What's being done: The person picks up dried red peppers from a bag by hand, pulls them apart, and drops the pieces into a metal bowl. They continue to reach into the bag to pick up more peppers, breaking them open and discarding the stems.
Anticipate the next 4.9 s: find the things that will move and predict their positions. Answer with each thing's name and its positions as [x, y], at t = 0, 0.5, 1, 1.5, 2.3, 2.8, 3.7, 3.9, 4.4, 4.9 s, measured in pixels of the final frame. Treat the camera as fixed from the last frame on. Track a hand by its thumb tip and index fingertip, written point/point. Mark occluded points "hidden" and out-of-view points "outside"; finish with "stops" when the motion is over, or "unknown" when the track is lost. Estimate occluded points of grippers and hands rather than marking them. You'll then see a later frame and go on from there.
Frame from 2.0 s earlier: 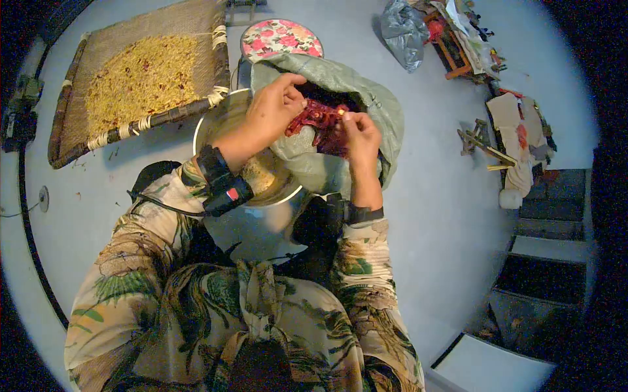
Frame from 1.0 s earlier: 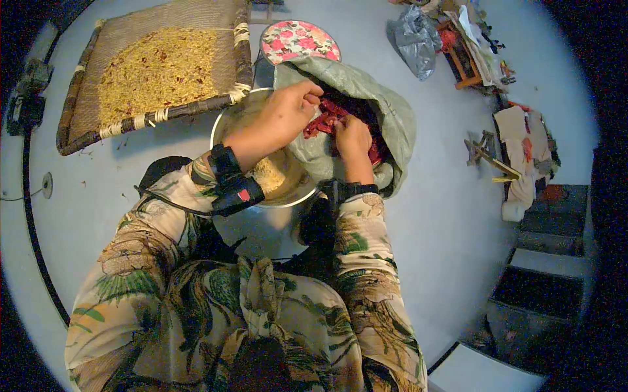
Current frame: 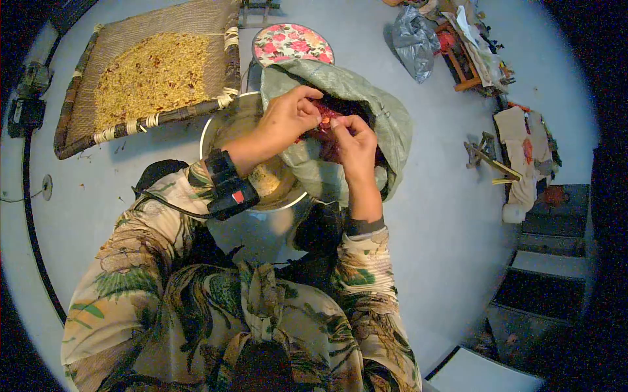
left hand: [318, 121]/[320, 98] [320, 113]/[320, 88] [318, 117]/[320, 84] [315, 117]/[313, 81] [319, 112]/[318, 80] [319, 110]/[316, 90] [294, 129]/[294, 123] [313, 120]/[312, 113] [315, 120]/[319, 101] [312, 120]/[319, 90]
right hand: [334, 122]/[334, 126] [340, 114]/[335, 115] [332, 116]/[332, 116] [327, 119]/[328, 120] [330, 117]/[329, 119] [332, 117]/[332, 119] [340, 114]/[338, 117] [333, 117]/[334, 119] [323, 120]/[327, 123] [321, 122]/[324, 125]

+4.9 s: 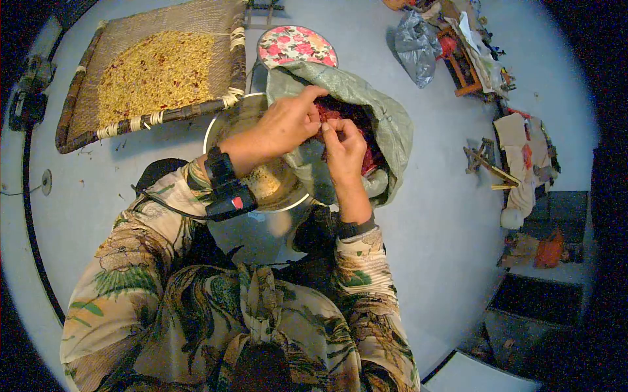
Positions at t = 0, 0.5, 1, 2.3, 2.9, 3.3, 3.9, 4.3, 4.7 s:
small dried red pepper piece: [323, 123] [324, 122] [342, 120] hidden hidden hidden hidden hidden hidden
left hand: [318, 122]/[325, 93] [320, 117]/[319, 87] [307, 126]/[318, 110] [306, 120]/[305, 117] [307, 124]/[304, 117] [308, 125]/[304, 118] [308, 129]/[304, 122] [307, 129]/[307, 122] [321, 136]/[325, 113]
right hand: [326, 125]/[328, 127] [328, 122]/[327, 125] [350, 118]/[346, 121] [312, 139]/[308, 120] [348, 129]/[355, 121] [361, 133]/[370, 128] [334, 150]/[350, 140] [348, 130]/[358, 121] [355, 122]/[354, 116]

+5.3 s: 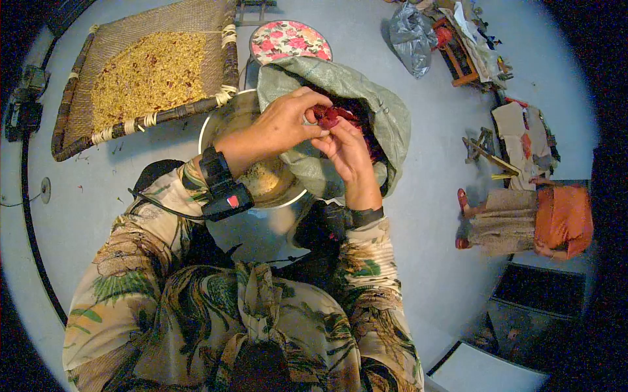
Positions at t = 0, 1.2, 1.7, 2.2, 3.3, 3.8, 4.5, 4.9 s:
broad dried red pepper: hidden hidden hidden hidden hidden [346, 124] [366, 121] [368, 117]
left hand: [322, 132]/[330, 105] [314, 141]/[309, 119] [302, 179]/[309, 165] [307, 175]/[309, 172] [299, 185]/[305, 175] [294, 183]/[299, 176] [293, 186]/[298, 176] [298, 187]/[306, 167]
right hand: [332, 122]/[325, 115] [329, 123]/[331, 123] [346, 138]/[358, 129] [327, 149]/[344, 126] [369, 120]/[379, 117] [342, 136]/[355, 121] [366, 126]/[366, 123] [366, 126]/[362, 124]

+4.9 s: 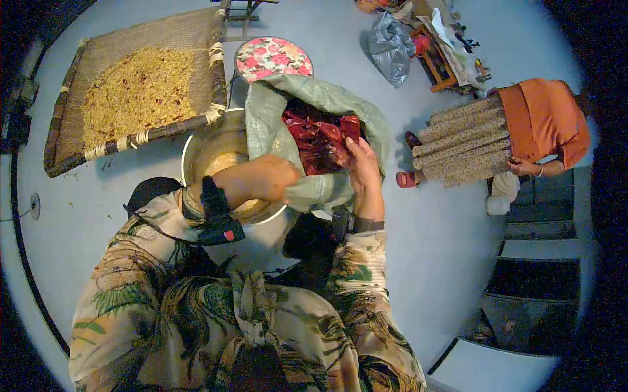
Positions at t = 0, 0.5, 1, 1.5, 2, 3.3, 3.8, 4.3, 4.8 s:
broad dried red pepper: [350, 129] [343, 126] [337, 129] hidden hidden hidden hidden hidden hidden
dried red pepper: hidden hidden hidden [304, 134] [295, 131] [303, 123] [314, 122] [306, 119] [309, 120]
left hand: [287, 199]/[294, 180] [311, 133]/[304, 109] [303, 138]/[299, 130] [293, 127]/[291, 119] [290, 132]/[288, 122] [305, 133]/[300, 123] [310, 139]/[307, 122] [305, 136]/[295, 128] [308, 135]/[298, 127]
right hand: [348, 139]/[345, 136] [343, 136]/[336, 132] [343, 134]/[345, 128] [306, 142]/[310, 126] [296, 140]/[298, 128] [310, 127]/[303, 129] [324, 118]/[315, 128] [308, 126]/[301, 121] [309, 124]/[304, 131]

